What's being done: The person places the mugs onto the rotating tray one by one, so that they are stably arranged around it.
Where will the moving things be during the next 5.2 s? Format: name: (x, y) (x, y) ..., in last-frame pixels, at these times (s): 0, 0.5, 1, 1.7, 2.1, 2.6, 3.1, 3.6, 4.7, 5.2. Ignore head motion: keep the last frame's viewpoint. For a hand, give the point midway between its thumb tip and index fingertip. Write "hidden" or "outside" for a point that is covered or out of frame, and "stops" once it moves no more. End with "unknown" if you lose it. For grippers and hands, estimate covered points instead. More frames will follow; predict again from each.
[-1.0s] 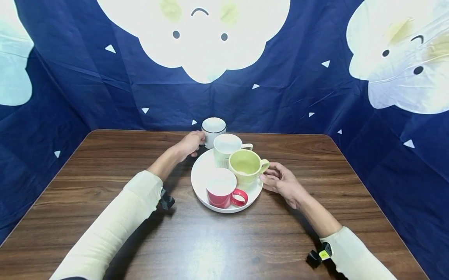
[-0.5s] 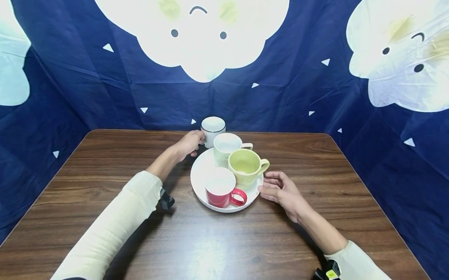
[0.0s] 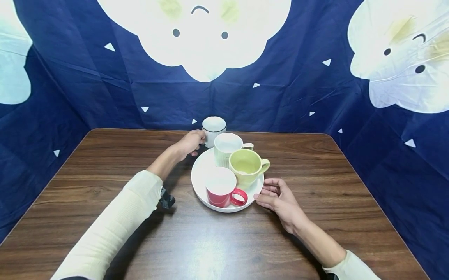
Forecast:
white mug with black rim: (213, 131) (214, 130) (213, 129) (206, 131) (197, 132) (194, 137) (187, 141) (181, 148) (165, 164) (161, 171)
left hand: (197, 138) (195, 138) (194, 137) (187, 138) (180, 136) (174, 142) (167, 147) (158, 156) (138, 174) (131, 186)
right hand: (254, 191) (252, 191) (254, 187) (255, 181) (255, 178) (254, 174) (254, 170) (254, 167) (253, 164) (251, 162)

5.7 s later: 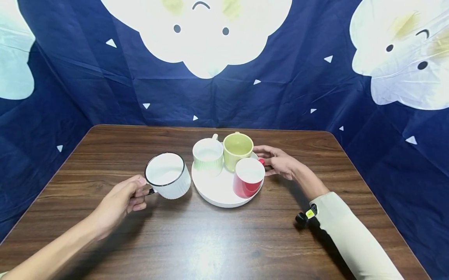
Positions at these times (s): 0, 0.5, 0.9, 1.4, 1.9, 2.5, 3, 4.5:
white mug with black rim: (168, 175) (178, 180) (187, 180) (199, 176) (207, 176) (216, 175) (220, 180) (222, 180)
left hand: (138, 187) (145, 192) (155, 191) (167, 188) (176, 188) (188, 189) (194, 195) (197, 193)
right hand: (250, 156) (251, 156) (257, 162) (257, 168) stops

